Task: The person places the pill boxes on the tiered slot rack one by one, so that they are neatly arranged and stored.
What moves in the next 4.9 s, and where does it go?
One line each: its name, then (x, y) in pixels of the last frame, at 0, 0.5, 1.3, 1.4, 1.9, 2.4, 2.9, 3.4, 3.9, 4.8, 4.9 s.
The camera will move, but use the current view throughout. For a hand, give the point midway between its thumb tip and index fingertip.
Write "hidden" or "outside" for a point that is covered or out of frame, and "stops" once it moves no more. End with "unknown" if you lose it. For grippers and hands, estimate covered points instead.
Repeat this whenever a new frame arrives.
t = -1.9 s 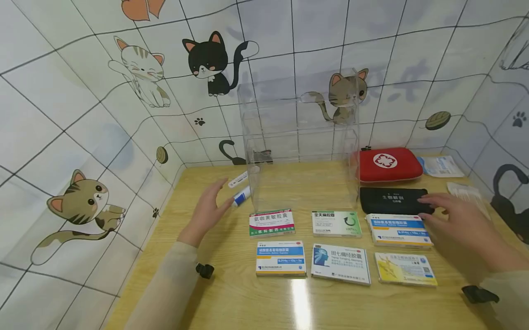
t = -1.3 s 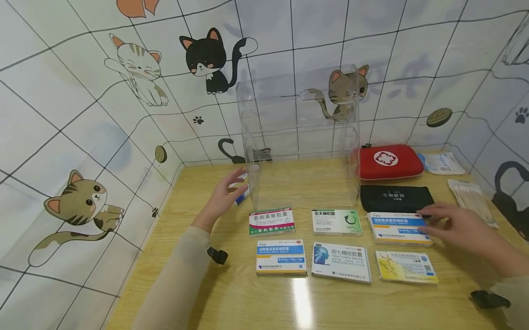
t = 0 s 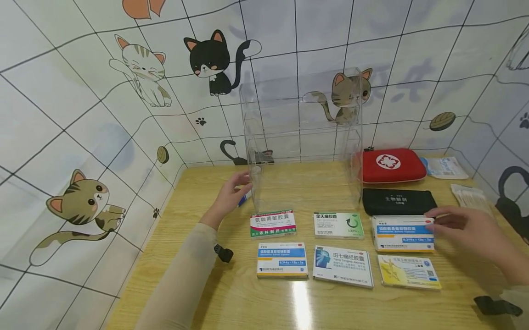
blue, white and orange pill box: (403, 234) (387, 192) (308, 93) (300, 86) (284, 80) (277, 87) stops
yellow and white pill box: (409, 272) (409, 272) (409, 272) (409, 272) (409, 272) (409, 272) (409, 272) (409, 272) (409, 272) (416, 269) (412, 259)
right hand: (428, 220) (423, 187) (340, 84) (330, 76) (308, 70) (301, 86) (328, 149) (375, 203) (410, 249) (433, 262) (433, 253)

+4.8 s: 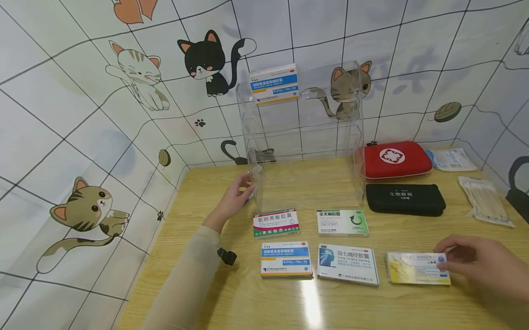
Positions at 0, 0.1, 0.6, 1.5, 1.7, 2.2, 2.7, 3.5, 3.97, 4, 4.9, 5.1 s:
yellow and white pill box: (418, 269) (414, 259) (387, 172) (340, 53) (333, 56) (325, 76) stops
green and white pill box: (342, 223) (342, 223) (342, 223) (342, 223) (342, 223) (342, 223) (342, 223) (342, 223) (343, 223) (343, 223) (345, 221) (338, 206)
right hand: (439, 258) (439, 249) (421, 167) (366, 43) (358, 43) (349, 62) (360, 81) (370, 206) (366, 218) (365, 218) (367, 212) (364, 200)

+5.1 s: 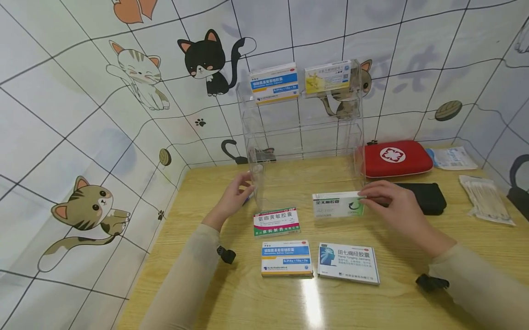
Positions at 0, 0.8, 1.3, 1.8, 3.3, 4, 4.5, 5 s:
green and white pill box: (338, 205) (285, 108) (275, 115) stops
white pill box with blue head picture: (348, 263) (348, 263) (348, 263) (348, 263) (351, 264) (351, 266) (346, 201) (334, 119)
right hand: (364, 199) (312, 104) (297, 105) (311, 143) (372, 263) (375, 258) (376, 198) (368, 112)

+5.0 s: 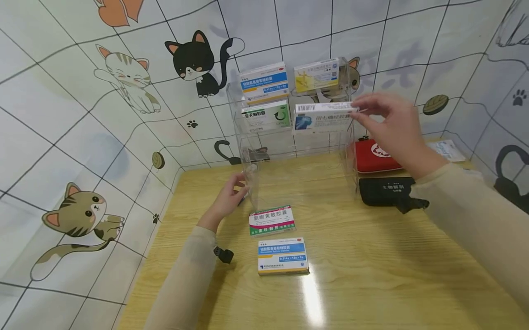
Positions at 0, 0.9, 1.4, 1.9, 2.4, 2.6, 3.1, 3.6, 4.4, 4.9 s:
white pill box with blue head picture: (323, 117) (317, 101) stops
blue, white and orange pill box: (283, 256) (283, 256) (283, 256) (283, 256) (283, 256) (283, 255) (284, 255) (284, 227) (277, 133) (271, 144)
right hand: (355, 110) (341, 87) (340, 101) (319, 182) (307, 236) (303, 251) (303, 249) (308, 218) (299, 127) (291, 134)

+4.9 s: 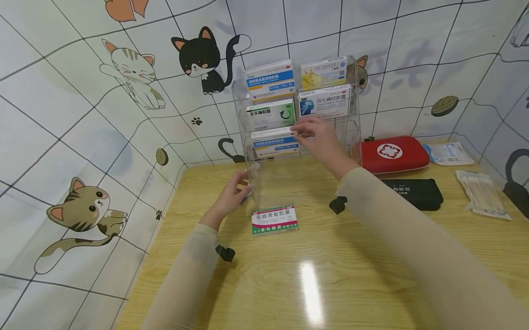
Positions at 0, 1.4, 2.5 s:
pink, green and white pill box: (274, 220) (274, 222) (300, 186)
right hand: (296, 133) (294, 218) (327, 178)

